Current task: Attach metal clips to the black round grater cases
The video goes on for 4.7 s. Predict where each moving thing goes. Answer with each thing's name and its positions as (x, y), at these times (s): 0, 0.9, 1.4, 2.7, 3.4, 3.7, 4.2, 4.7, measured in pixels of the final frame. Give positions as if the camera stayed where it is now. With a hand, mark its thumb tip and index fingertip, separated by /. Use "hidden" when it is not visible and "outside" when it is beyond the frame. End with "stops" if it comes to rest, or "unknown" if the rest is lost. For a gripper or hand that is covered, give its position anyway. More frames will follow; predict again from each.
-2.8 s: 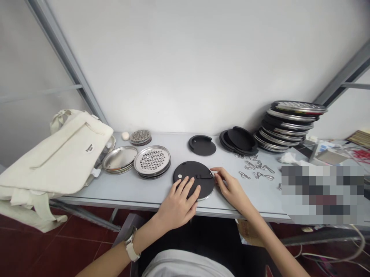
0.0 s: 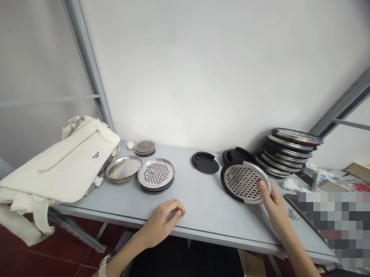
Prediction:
black round grater case: (245, 182) (176, 148) hidden (182, 152) stops
plain round steel tray: (123, 168) (123, 168) (123, 168) (129, 158) (199, 200) stops
large steel grater disc: (156, 173) (156, 173) (156, 173) (156, 173) (156, 173) (156, 173) (156, 171) (174, 166)
left hand: (182, 211)/(185, 217) (179, 220)/(187, 222) (179, 220)/(187, 221) (124, 165)/(124, 164) (201, 222)/(199, 225) (175, 187)/(176, 185) (164, 184)/(166, 184) (169, 188)/(179, 186)
right hand: (260, 183)/(255, 180) (180, 142)/(179, 141) unknown

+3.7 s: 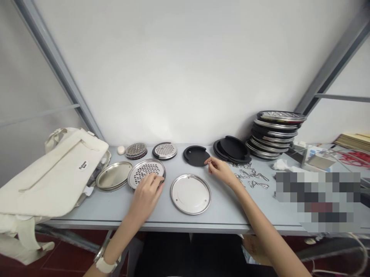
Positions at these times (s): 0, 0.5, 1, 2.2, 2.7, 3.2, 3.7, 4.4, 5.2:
large steel grater disc: (146, 174) (146, 172) (161, 165) (146, 174) stops
small steel grater disc: (136, 149) (136, 149) (136, 149) (136, 149) (138, 149) (139, 146) (193, 194) (192, 192) (189, 192)
left hand: (163, 185)/(165, 184) (153, 184)/(156, 184) (154, 187)/(163, 184) (135, 153)/(135, 152) (137, 152)/(136, 152) (140, 148)/(139, 149) (179, 189)/(181, 199) (170, 195)/(178, 195) (172, 197)/(178, 200)
right hand: (210, 164)/(206, 165) (210, 169)/(205, 169) (211, 169)/(206, 169) (212, 171)/(206, 171) (212, 171)/(206, 171) (212, 171)/(207, 172) (211, 172)/(207, 173) (206, 171)/(204, 173) (188, 199)/(185, 179)

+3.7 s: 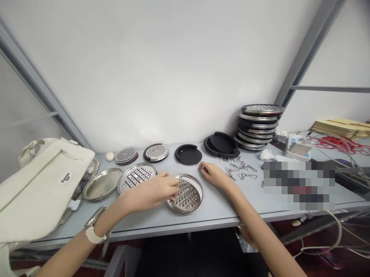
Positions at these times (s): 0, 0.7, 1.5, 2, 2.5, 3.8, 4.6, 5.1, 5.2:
plain round steel tray: (186, 194) (186, 194) (183, 193) (182, 194) (182, 196) stops
left hand: (170, 191)/(173, 201) (162, 198)/(171, 197) (165, 200)/(171, 202) (166, 198)/(170, 199) (175, 209)/(171, 184) (183, 215)/(174, 182) (181, 212)/(176, 187) stops
right hand: (203, 169)/(199, 171) (198, 169)/(196, 171) (181, 199)/(178, 179) (188, 189)/(185, 174) (195, 208)/(183, 178) (188, 213)/(178, 176) (188, 213)/(176, 178) stops

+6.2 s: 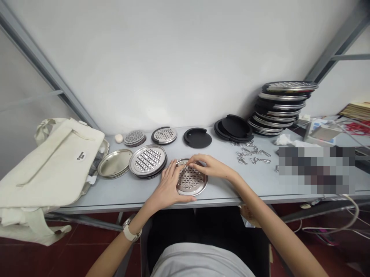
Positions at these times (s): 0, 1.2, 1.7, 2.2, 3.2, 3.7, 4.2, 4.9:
large steel grater disc: (147, 160) (147, 160) (147, 160) (147, 160) (147, 160) (147, 160) (147, 158) (188, 167)
left hand: (195, 201)/(186, 165) (195, 199)/(182, 163) (195, 198)/(182, 163) (195, 197)/(182, 163) (195, 200)/(180, 161) (164, 168)/(162, 163) (155, 167)/(156, 168) (165, 169)/(165, 173)
right hand: (191, 165)/(187, 168) (188, 179)/(181, 174) (189, 178)/(183, 174) (191, 177)/(182, 170) (192, 176)/(184, 173) (194, 173)/(188, 170) (195, 171)/(190, 169) (204, 161)/(202, 148)

